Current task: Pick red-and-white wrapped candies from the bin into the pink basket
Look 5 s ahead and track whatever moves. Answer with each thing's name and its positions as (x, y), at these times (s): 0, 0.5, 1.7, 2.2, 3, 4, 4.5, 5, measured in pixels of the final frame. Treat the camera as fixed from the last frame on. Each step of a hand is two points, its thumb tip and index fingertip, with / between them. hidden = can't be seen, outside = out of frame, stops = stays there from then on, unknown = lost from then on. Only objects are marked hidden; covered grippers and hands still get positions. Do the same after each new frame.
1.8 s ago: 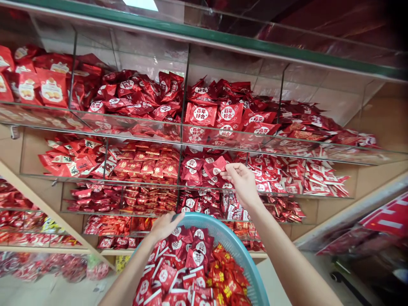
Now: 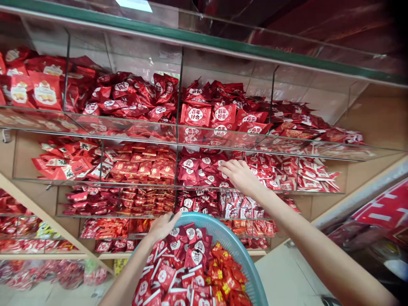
blue plastic basket of candies: (199, 270) (199, 271) (198, 265) (197, 259) (199, 262) (196, 276) (197, 268) (198, 270)
dark red candy packet with white label: (223, 169) (222, 169) (209, 237) stops
dark red candy packet with white label: hidden hidden hidden (196, 165) (196, 168) (195, 229) stops
right hand: (227, 174)/(218, 170) (226, 175)/(216, 169) (208, 205)/(204, 200) (190, 168)/(193, 156) (191, 171)/(191, 160) (201, 236)/(198, 221) (206, 203)/(201, 193) (192, 182)/(186, 165)

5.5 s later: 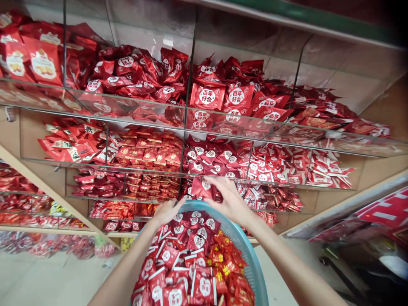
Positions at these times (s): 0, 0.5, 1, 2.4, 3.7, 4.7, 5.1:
blue plastic basket of candies: (199, 262) (195, 264) (196, 261) (199, 256) (195, 262) (198, 258) (201, 253)
dark red candy packet with white label: (203, 186) (204, 229) (198, 233) hidden hidden hidden hidden
dark red candy packet with white label: hidden hidden hidden hidden (205, 218) (197, 215) hidden
right hand: (208, 199)/(205, 177) (200, 251)/(195, 236) (195, 249)/(192, 236) (222, 173)/(219, 173) (215, 221)/(216, 222) (195, 217)/(190, 217) (202, 209)/(194, 206)

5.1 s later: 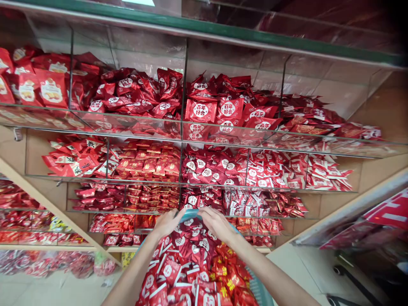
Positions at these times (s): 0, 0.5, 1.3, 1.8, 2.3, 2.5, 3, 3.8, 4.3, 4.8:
blue plastic basket of candies: (204, 266) (204, 268) (202, 273) (204, 274) (204, 274) (204, 272) (203, 270) (203, 272) (202, 274) (202, 275)
dark red candy packet with white label: hidden (206, 172) (203, 213) (210, 234) (210, 227) (209, 225) (211, 225) (211, 225) hidden hidden
dark red candy packet with white label: hidden hidden hidden hidden hidden hidden (215, 177) (216, 176) (211, 229) (213, 246)
right hand: (204, 219)/(196, 216) (218, 176)/(200, 170) (206, 226)/(197, 206) (212, 246)/(206, 236) (210, 234)/(210, 227) (208, 234)/(209, 226) (220, 179)/(223, 178) (217, 177)/(223, 173) (216, 236)/(218, 232) (216, 253)/(216, 248)

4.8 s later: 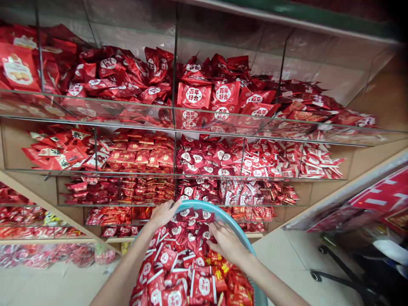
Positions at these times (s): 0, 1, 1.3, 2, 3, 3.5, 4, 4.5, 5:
red candy packet with white heart: hidden (223, 156) (222, 155) (218, 164) (183, 239) stops
dark red candy packet with white label: hidden hidden hidden hidden hidden (198, 160) (197, 162) (189, 204) (188, 225)
right hand: (211, 241)/(211, 236) (209, 218)/(209, 219) (219, 164)/(219, 152) (211, 175)/(214, 144) (192, 235)/(174, 230) (196, 161)/(203, 155) (195, 161)/(203, 152) (193, 215)/(197, 205) (193, 234)/(190, 219)

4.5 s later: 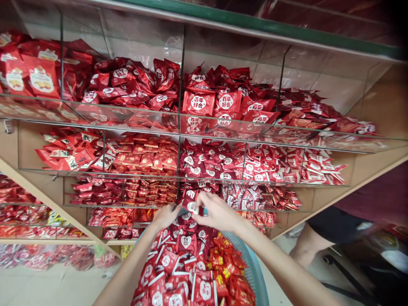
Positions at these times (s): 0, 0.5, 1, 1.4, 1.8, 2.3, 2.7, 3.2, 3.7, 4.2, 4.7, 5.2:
dark red candy packet with white label: (192, 207) (190, 228) stops
dark red candy packet with white label: hidden hidden hidden (189, 161) (193, 161) (194, 158) (206, 211) (219, 251) (216, 250) (214, 243) (214, 240) (211, 242)
right hand: (196, 217)/(200, 207) (195, 237)/(192, 222) (196, 177)/(197, 175) (188, 164)/(190, 153) (190, 164)/(190, 154) (192, 160)/(195, 146) (211, 217)/(207, 198) (224, 258)/(222, 247) (221, 255)/(219, 248) (219, 246)/(218, 243) (222, 241)/(217, 238) (222, 229)/(217, 229)

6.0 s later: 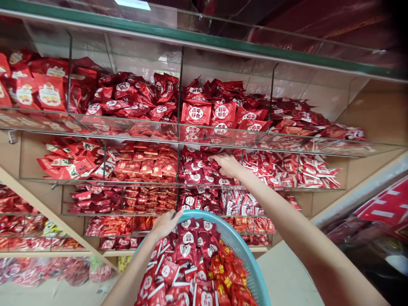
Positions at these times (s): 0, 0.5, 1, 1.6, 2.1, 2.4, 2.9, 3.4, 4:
blue plastic basket of candies: (200, 268) (200, 271) (200, 273) (200, 274) (198, 275) (198, 277) (197, 278) (198, 277) (200, 271)
red candy packet with white circle: hidden (220, 159) (206, 217) (205, 227) (203, 228) (202, 230) (202, 231) (216, 226) (209, 231)
right hand: (223, 167)/(210, 158) (220, 162)/(215, 158) (208, 222)/(204, 217) (211, 223)/(209, 225) (212, 231)/(213, 229) (213, 232)/(214, 230) (213, 232)/(214, 232) (224, 222)/(224, 224) (216, 229)/(218, 231)

